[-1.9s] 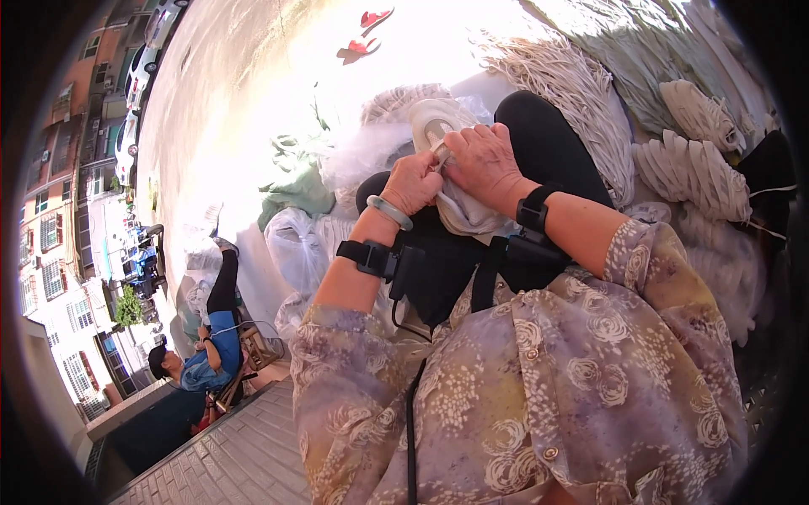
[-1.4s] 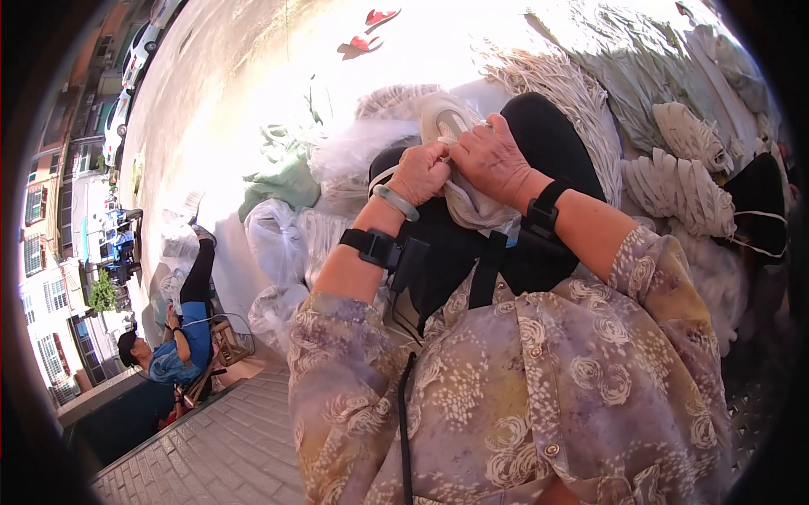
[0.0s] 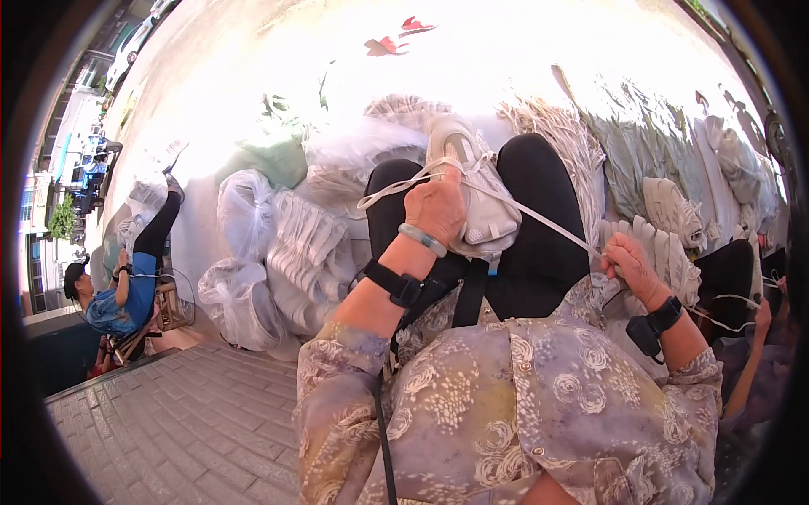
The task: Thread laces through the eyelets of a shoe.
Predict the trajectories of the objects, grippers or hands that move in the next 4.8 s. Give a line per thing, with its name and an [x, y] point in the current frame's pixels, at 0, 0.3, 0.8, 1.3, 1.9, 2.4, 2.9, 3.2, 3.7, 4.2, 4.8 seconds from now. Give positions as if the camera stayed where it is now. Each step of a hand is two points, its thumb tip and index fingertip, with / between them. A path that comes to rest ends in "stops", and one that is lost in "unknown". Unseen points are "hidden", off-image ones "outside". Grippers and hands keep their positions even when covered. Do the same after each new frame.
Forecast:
white sneaker: [475, 189] [477, 191] [470, 186] [471, 187] [475, 189] [474, 191] [471, 189] [468, 190] [474, 197] [486, 206] [494, 204]
white flat shoelace: [487, 191] [498, 198] [475, 182] [473, 183] [484, 199] [486, 206] [480, 215] [486, 232] [498, 249] [504, 249] [519, 247]
left hand: [451, 192]/[449, 177] [457, 192]/[453, 177] [431, 163]/[429, 166] [430, 150]/[439, 158] [451, 178]/[457, 161] [450, 194]/[449, 166] [451, 205]/[439, 196] [439, 200]/[432, 194] [451, 215]/[443, 205] [481, 191]/[452, 150] [496, 184]/[449, 143]
right hand: [610, 249]/[610, 262] [660, 302]/[661, 311] [556, 225]/[563, 217] [524, 224]/[531, 219] [577, 284]/[582, 281] [595, 321]/[601, 318] [526, 223]/[532, 225] [495, 191]/[499, 167] [493, 208]/[489, 167] [502, 191]/[503, 184] [512, 184]/[514, 170]

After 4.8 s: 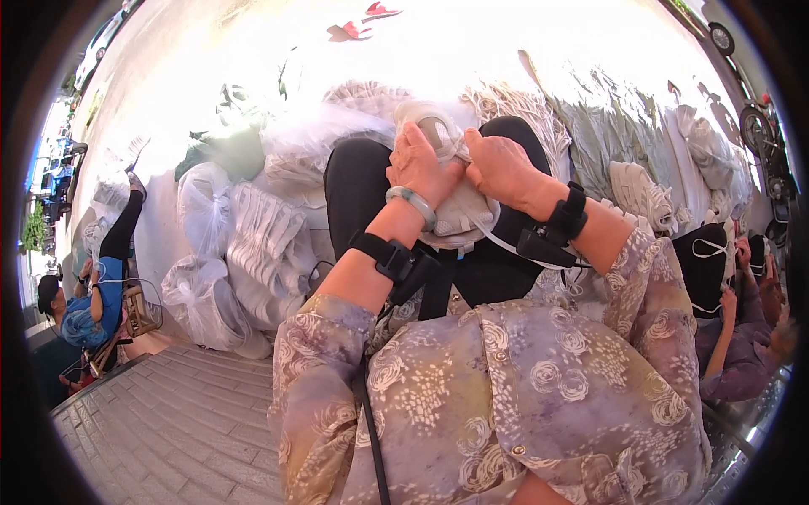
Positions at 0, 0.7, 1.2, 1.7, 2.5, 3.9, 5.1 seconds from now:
white flat shoelace: [483, 230] [473, 235] [473, 240] [470, 240] [419, 173] [458, 198] [504, 229]
left hand: [457, 166]/[408, 125] [447, 170]/[410, 126] [450, 171]/[451, 169] [448, 178]/[446, 171] [227, 314]/[224, 323] [424, 154]/[415, 131] [508, 131]/[499, 82]
right hand: [474, 165]/[476, 152] [474, 175]/[469, 170] [476, 169]/[454, 167] [471, 170]/[455, 169] [461, 171]/[457, 156] [443, 150]/[420, 154] [519, 83]/[492, 82]

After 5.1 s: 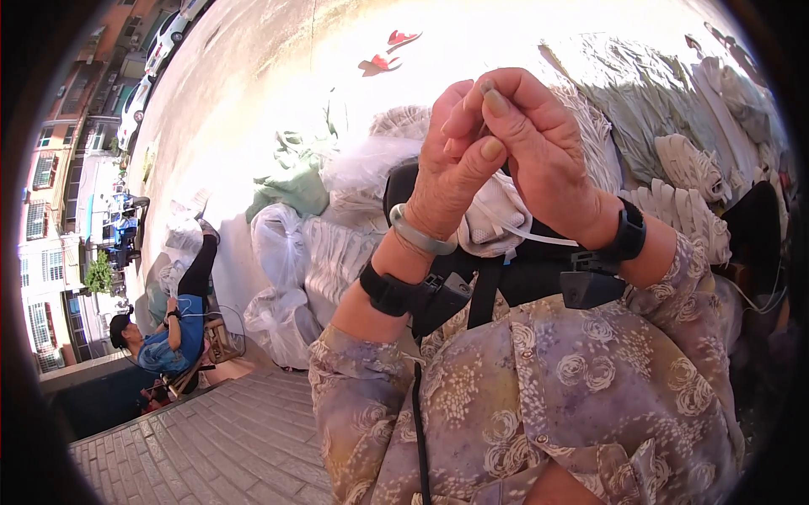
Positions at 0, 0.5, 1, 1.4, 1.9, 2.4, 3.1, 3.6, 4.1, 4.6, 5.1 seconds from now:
white sneaker: [490, 208] [490, 208] [490, 208] [490, 208] [458, 207] [471, 203] [468, 196] [471, 198] [475, 197] stops
white flat shoelace: [516, 230] [540, 227] [540, 229] [556, 252] [501, 229] [471, 225] [492, 218] [498, 212] [493, 214] [484, 215] [481, 218]
left hand: [498, 141]/[489, 96] [528, 247]/[519, 261] [523, 253]/[511, 258] [546, 267]/[531, 275] [571, 282]/[551, 282] [567, 293]/[555, 289] [568, 290]/[563, 286] [563, 286]/[561, 280] [563, 282]/[556, 283] [562, 277]/[553, 279] [556, 281]/[545, 282]
right hand: [491, 98]/[470, 104] [684, 48]/[678, 51] unknown

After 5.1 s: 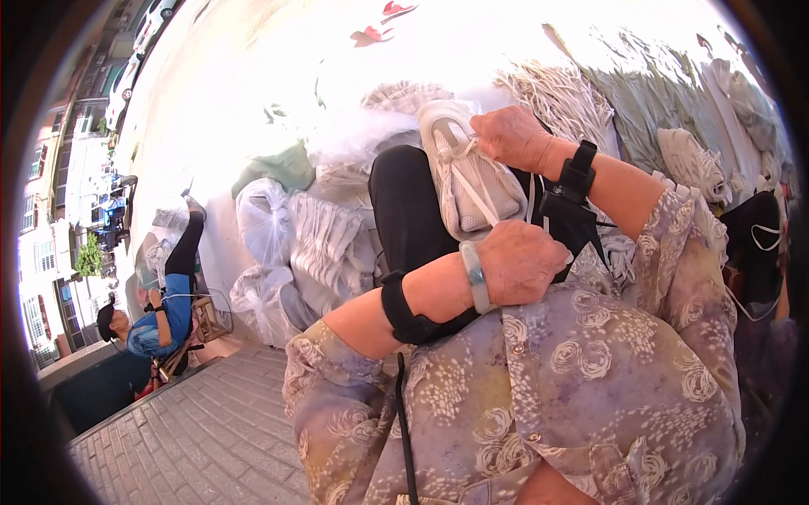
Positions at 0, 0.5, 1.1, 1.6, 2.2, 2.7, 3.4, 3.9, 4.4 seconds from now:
white flat shoelace: [475, 197] [482, 185] [481, 186] [485, 184] [487, 185] [485, 186] [501, 205] [489, 192] [485, 200]
left hand: [553, 268]/[541, 268] [560, 257]/[551, 255] [560, 255]/[549, 256] [547, 246]/[538, 246] [569, 254]/[543, 275] [574, 275]/[555, 273] [581, 270]/[570, 268] [590, 252]/[572, 258] [570, 305]/[550, 299]
right hand: [486, 142]/[490, 145] [498, 136]/[496, 141] [480, 138]/[485, 143] [476, 123]/[485, 126] [470, 134]/[478, 144] [464, 133]/[461, 131] [444, 150]/[445, 147] [449, 144]/[441, 131] [471, 150]/[470, 139]

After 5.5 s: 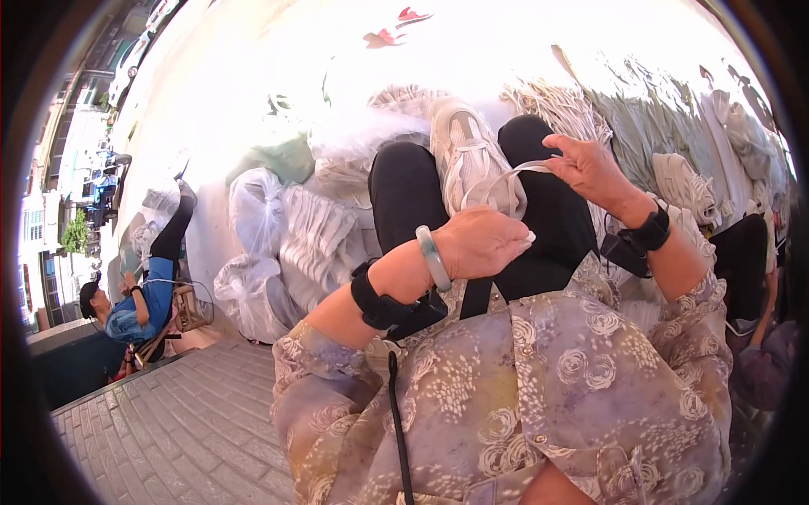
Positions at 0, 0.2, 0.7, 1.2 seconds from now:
white flat shoelace: [490, 182] [500, 182] [520, 182] [515, 181]
left hand: [525, 245]/[511, 253] [589, 269]/[574, 267] [602, 278]/[602, 273] [567, 269]/[575, 257]
right hand: [545, 167]/[546, 148] [629, 133]/[631, 130] [498, 194]/[488, 159] [539, 224]/[531, 206]

